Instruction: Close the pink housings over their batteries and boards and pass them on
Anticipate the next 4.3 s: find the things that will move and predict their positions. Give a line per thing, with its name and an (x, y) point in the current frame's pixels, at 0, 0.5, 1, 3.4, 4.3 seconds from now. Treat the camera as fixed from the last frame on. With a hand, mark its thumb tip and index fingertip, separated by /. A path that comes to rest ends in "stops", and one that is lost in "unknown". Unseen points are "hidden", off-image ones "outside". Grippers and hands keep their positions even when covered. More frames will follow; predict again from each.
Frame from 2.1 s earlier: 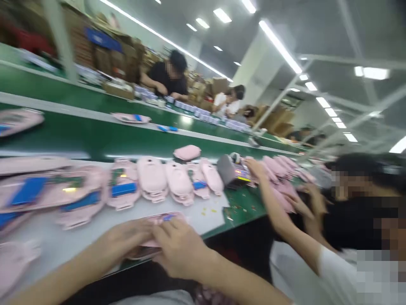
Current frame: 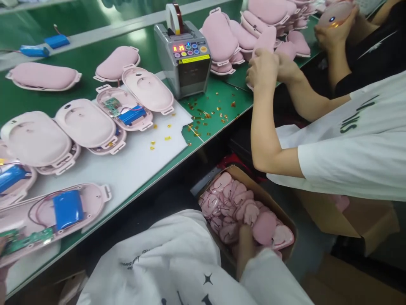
pink base with battery and board: hidden (45, 225) (47, 237) stops
pink housing lid: hidden (213, 213) outside outside outside

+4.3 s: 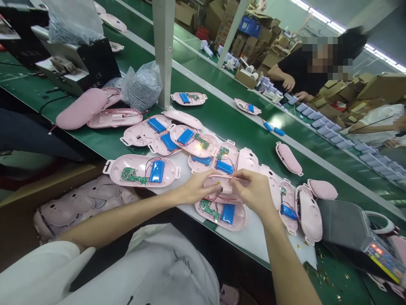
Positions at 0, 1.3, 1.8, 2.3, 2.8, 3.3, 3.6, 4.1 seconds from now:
pink base with battery and board: (221, 212) (255, 131) (255, 137) stops
pink housing lid: (221, 186) (259, 125) (256, 133) stops
pink base with battery and board: (188, 99) (188, 99) (202, 97) (217, 202) (216, 216) stops
pink housing lid: hidden hidden hidden outside (244, 203) (244, 195) (237, 198) (227, 199)
left hand: (217, 185)/(222, 179) (259, 125)/(252, 118) (236, 83)/(229, 81) (222, 199)/(221, 179) (200, 200)/(209, 200) (214, 203)/(217, 202) (218, 194)/(213, 185) (218, 200)/(211, 190)

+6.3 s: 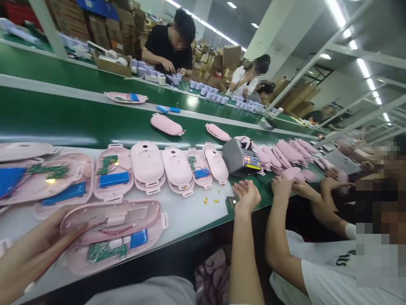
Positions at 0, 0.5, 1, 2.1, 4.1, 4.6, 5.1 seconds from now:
pink housing lid: hidden (147, 204) (107, 212) (86, 221) (138, 125) stops
pink base with battery and board: (147, 163) (147, 163) (147, 163) (147, 163) (147, 167) (129, 230) (126, 233)
right hand: (250, 179)/(240, 183) (274, 164)/(275, 166) (89, 198)/(97, 202) (88, 209)/(112, 199) unknown

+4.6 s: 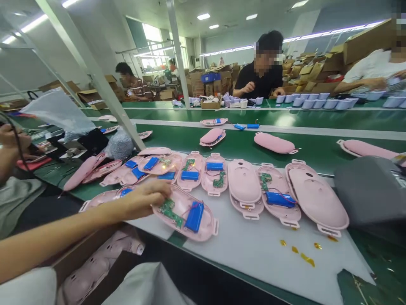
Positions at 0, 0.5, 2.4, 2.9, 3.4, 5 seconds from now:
pink base with battery and board: (186, 213) (187, 217) (178, 223) (178, 223) (178, 223) (197, 143)
pink housing lid: hidden outside hidden (185, 196) (176, 194) (196, 137)
left hand: (166, 199)/(159, 203) (174, 213)/(174, 215) unknown

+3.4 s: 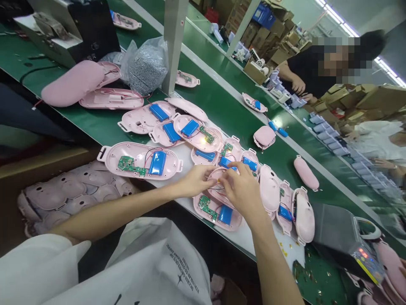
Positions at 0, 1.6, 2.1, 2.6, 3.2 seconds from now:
pink base with battery and board: (217, 210) (260, 137) (264, 140) stops
pink housing lid: (222, 182) (263, 129) (264, 136) stops
pink base with battery and board: (230, 155) (230, 155) (230, 155) (220, 186) (215, 198)
left hand: (221, 181)/(226, 176) (251, 156)/(244, 146) (255, 141)/(248, 136) (235, 170)/(226, 168) (218, 184)/(223, 186)

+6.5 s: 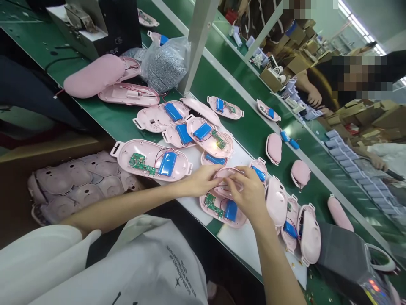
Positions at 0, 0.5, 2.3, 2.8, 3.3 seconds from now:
pink housing lid: (228, 181) (232, 186) (287, 152) stops
pink base with battery and board: (225, 108) (225, 108) (234, 154) (222, 201) (224, 197)
left hand: (229, 178)/(227, 178) (226, 181)/(226, 177) (265, 143)/(262, 129) (224, 201)/(224, 198) (235, 192)/(229, 187)
right hand: (228, 177)/(226, 181) (236, 174)/(239, 177) unknown

